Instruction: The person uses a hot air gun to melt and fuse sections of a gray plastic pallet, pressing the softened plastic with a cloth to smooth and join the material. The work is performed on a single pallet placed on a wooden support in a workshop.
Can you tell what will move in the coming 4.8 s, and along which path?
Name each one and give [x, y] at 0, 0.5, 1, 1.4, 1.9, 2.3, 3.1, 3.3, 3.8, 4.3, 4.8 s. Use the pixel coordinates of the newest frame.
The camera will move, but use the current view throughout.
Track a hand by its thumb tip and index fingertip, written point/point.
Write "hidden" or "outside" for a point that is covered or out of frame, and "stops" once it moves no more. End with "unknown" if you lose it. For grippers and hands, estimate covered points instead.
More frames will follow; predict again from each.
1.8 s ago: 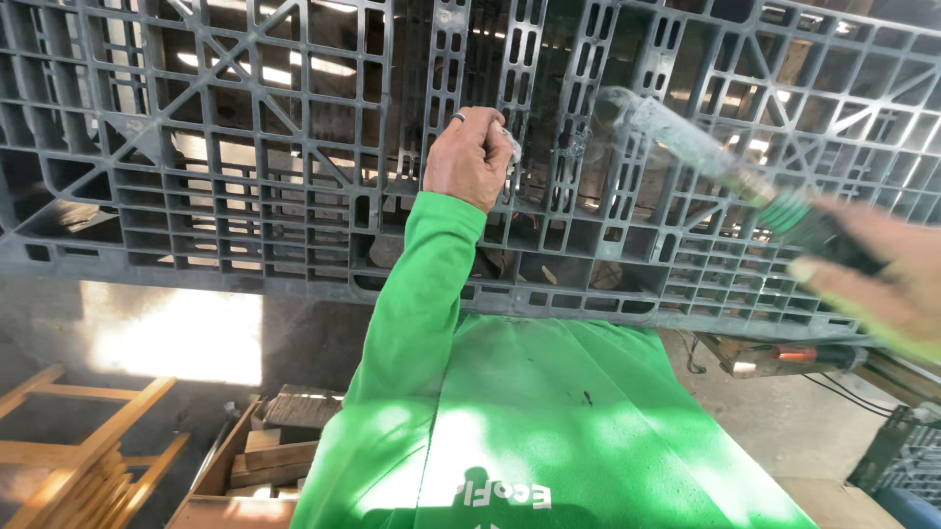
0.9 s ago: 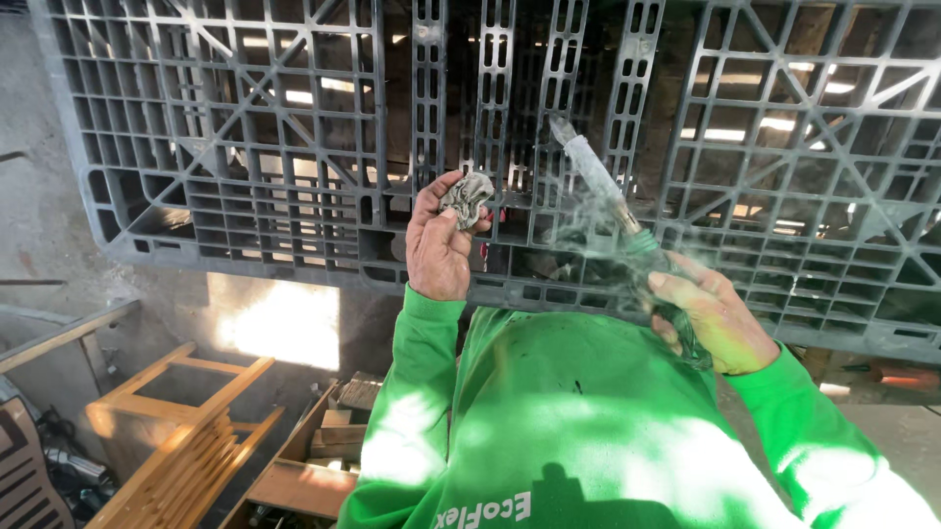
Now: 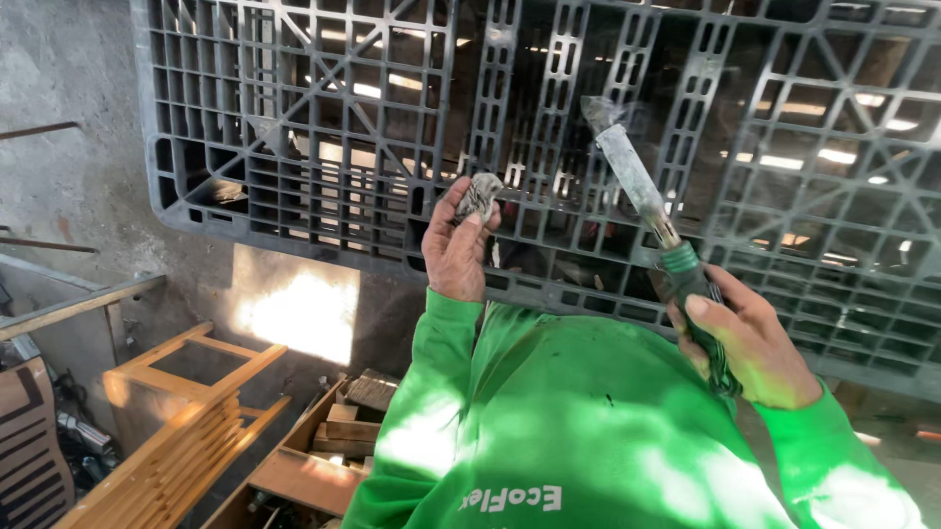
green-handled heating tool: [669, 242] [532, 260] [472, 228] [465, 223] [442, 228] [444, 224] [470, 232] [472, 231] [485, 224] [507, 206] [503, 208]
small crumpled gray cloth: [479, 198] [373, 147] [394, 105] [375, 87] [367, 84] [385, 91] [400, 87] [399, 88] [402, 94] stops
left hand: [475, 215]/[468, 184] [396, 137]/[394, 134] [413, 112]/[412, 74] [407, 109]/[407, 66] [403, 140]/[398, 70] [411, 137]/[415, 74] [426, 141]/[434, 81] stops
right hand: [695, 305]/[671, 286] [525, 327]/[543, 279] [455, 287]/[486, 249] [446, 286]/[477, 245] [452, 268]/[447, 256] [461, 263]/[449, 271] [472, 277]/[464, 271] [479, 275]/[471, 275] [501, 264]/[491, 271] [527, 244]/[523, 259] [525, 245]/[521, 263]

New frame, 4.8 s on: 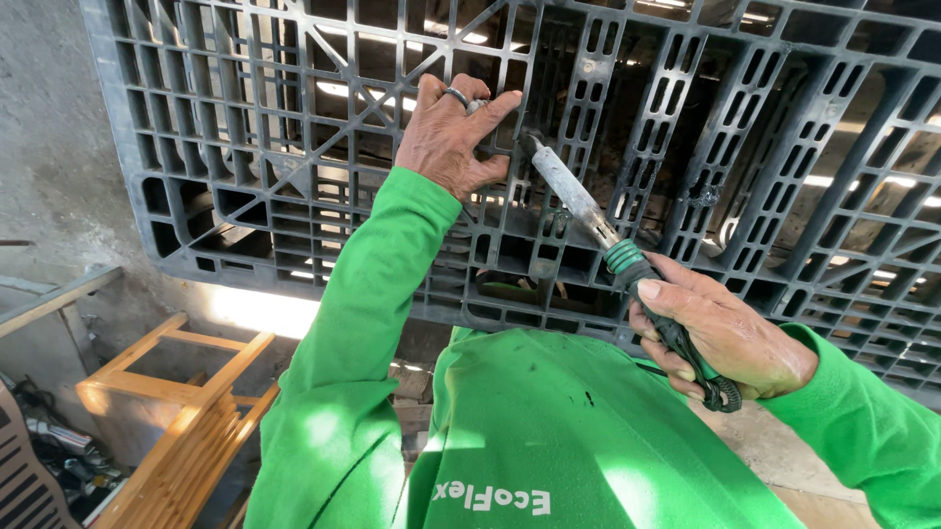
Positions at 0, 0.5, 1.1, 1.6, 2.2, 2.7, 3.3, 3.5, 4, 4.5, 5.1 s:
green-handled heating tool: [613, 244] [607, 246] [603, 263] [594, 262] [579, 260] [566, 262] [575, 261] [578, 258] [575, 281] [580, 274] [583, 275]
left hand: [498, 157]/[514, 98] [506, 157]/[518, 93] [509, 116]/[508, 95] [513, 124]/[506, 98] [531, 93]/[514, 81] [542, 94]/[526, 83] [548, 92]/[532, 76] [550, 87]/[539, 69] [525, 103]/[515, 85] [527, 105]/[516, 90] [528, 109]/[517, 94]
right hand: [648, 288]/[631, 301] [636, 297]/[611, 277] [635, 316]/[609, 272] [624, 313]/[594, 278] [597, 312]/[571, 280] [579, 310]/[559, 304] [582, 311]/[567, 287] [585, 312]/[566, 276] [561, 339]/[593, 279] [576, 335]/[606, 278] [582, 332]/[605, 279]

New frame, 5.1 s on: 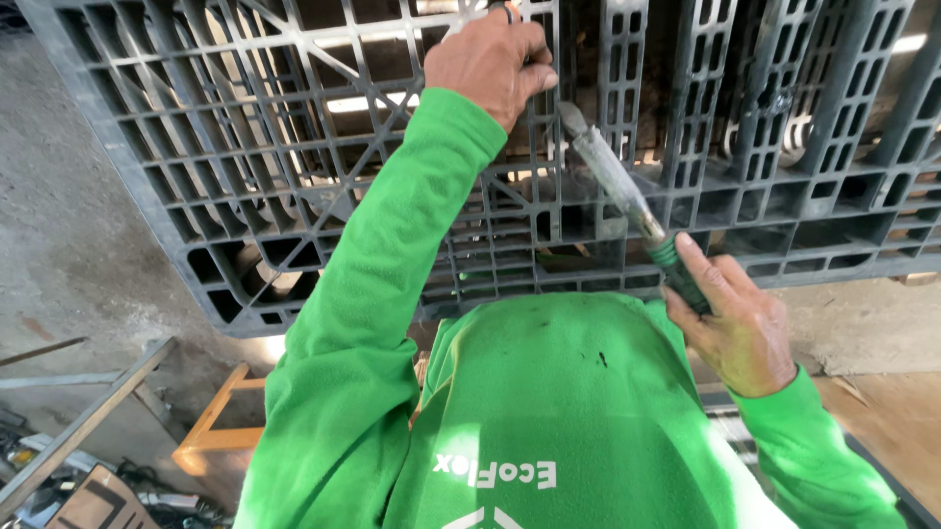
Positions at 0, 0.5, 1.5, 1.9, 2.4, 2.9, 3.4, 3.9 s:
green-handled heating tool: [654, 237] [677, 232] [766, 183] [774, 148] [763, 147] [764, 145] [766, 147] [771, 148]
left hand: [554, 77]/[538, 64] [560, 83]/[542, 71] [554, 152]/[545, 139] [555, 149]/[549, 143] [552, 150]/[547, 141] [551, 148]/[547, 141] [552, 152]/[546, 144] [558, 152]/[547, 142]
right hand: [666, 295]/[682, 235] [696, 291]/[705, 229] [803, 238]/[799, 171] [814, 189]/[801, 135] [802, 185]/[788, 133] [809, 186]/[790, 132] [814, 189]/[797, 137] [816, 189]/[799, 138]

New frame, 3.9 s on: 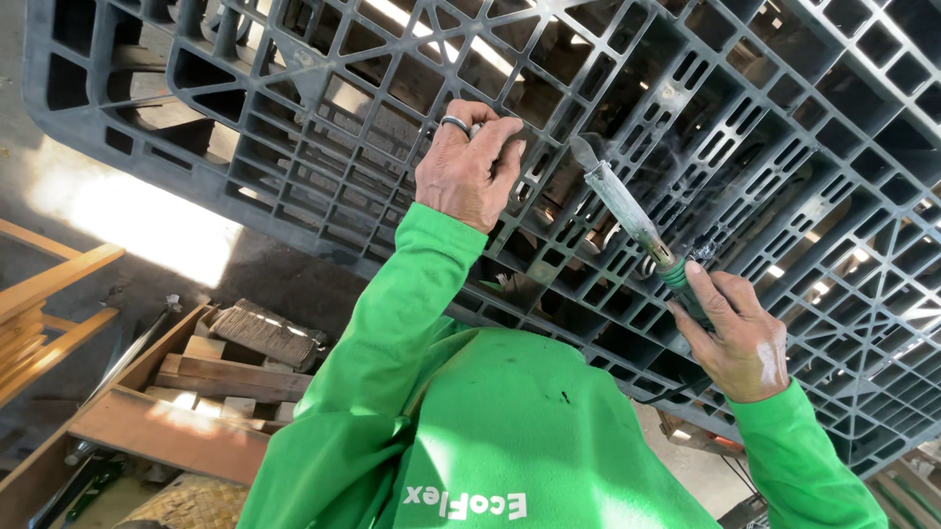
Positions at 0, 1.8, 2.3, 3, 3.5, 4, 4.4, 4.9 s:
green-handled heating tool: [666, 260] [642, 249] [631, 255] [583, 278] [547, 282] [558, 275] [568, 265] [568, 266]
right hand: [674, 311]/[690, 263] [660, 314]/[661, 262] [646, 318]/[644, 267] [603, 332]/[581, 291] [569, 337]/[541, 296] [588, 320]/[541, 291] [595, 309]/[551, 306] [589, 315]/[557, 315]

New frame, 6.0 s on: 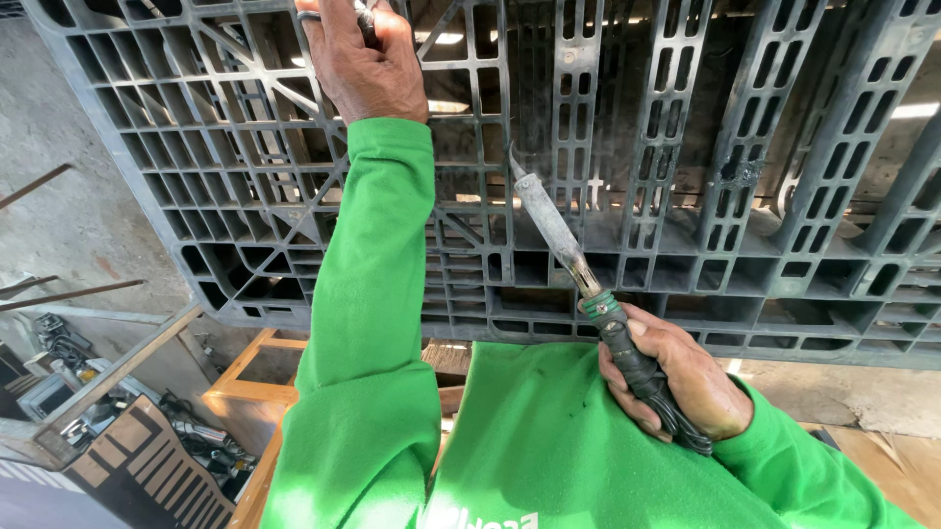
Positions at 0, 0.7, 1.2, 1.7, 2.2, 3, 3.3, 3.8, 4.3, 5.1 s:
green-handled heating tool: [590, 288] [593, 271] [605, 276] [592, 281] [554, 281] [580, 282] [580, 275] [593, 276] [599, 305] [654, 247]
small crumpled gray cloth: [366, 18] [376, 33] [374, 36] [389, 11] [343, 29] [426, 161] [425, 156] [427, 161] [422, 161] [435, 160]
left hand: [376, 13]/outside [387, 16]/[374, 17] [387, 12]/[377, 36] [392, 5]/outside [356, 28]/[344, 11] [444, 156]/[451, 139] [440, 156]/[448, 135] [441, 162]/[449, 139] [444, 160]/[444, 136] [448, 167]/[447, 141]
right hand: [631, 326]/[583, 320] [620, 324]/[619, 263] [629, 318]/[630, 255] [611, 329]/[619, 267] [560, 333]/[575, 285] [614, 321]/[578, 292] [620, 310]/[586, 332] [641, 311]/[583, 301] [620, 360]/[616, 306] [694, 321]/[688, 241]

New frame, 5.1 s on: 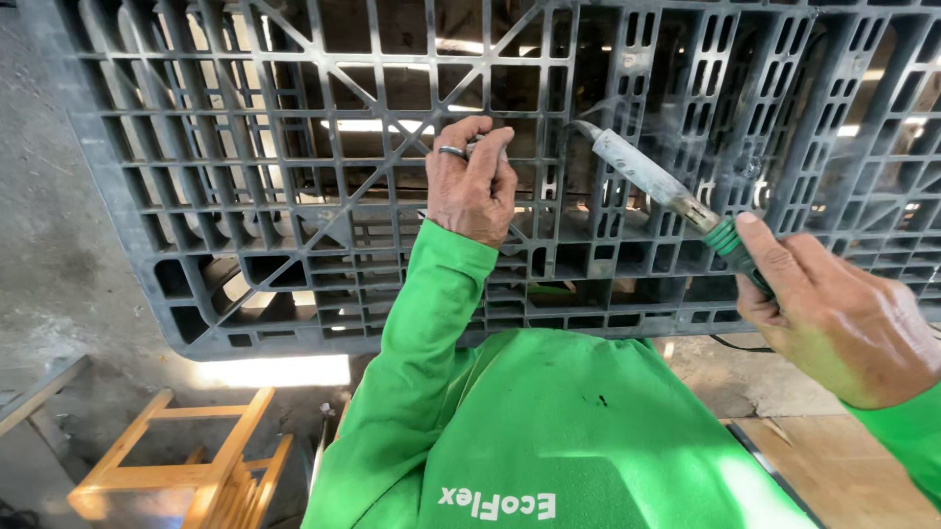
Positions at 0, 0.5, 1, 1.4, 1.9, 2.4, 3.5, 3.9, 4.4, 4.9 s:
green-handled heating tool: [707, 223] [713, 196] [741, 151] [756, 181] [704, 220] [719, 202] [769, 205] [792, 206] [759, 250] [647, 266]
small crumpled gray cloth: [488, 148] [479, 146] [476, 166] [520, 205] [541, 208] [574, 158] hidden hidden hidden hidden
left hand: [498, 157]/[506, 129] [495, 154]/[499, 131] [492, 156]/[482, 135] [526, 218]/[500, 184] [548, 220]/[524, 188] [572, 171]/[558, 143] [554, 156]/[542, 153] [544, 155]/[534, 165] [567, 191]/[563, 188] [534, 188]/[528, 145]
right hand: [747, 287]/[746, 212] [833, 219]/[723, 199] [851, 152]/[761, 150] [811, 251]/[767, 180] [753, 274]/[712, 219] [760, 272]/[728, 205] [797, 283]/[779, 208] [813, 284]/[795, 211] [784, 304]/[760, 253] [669, 319]/[668, 260]

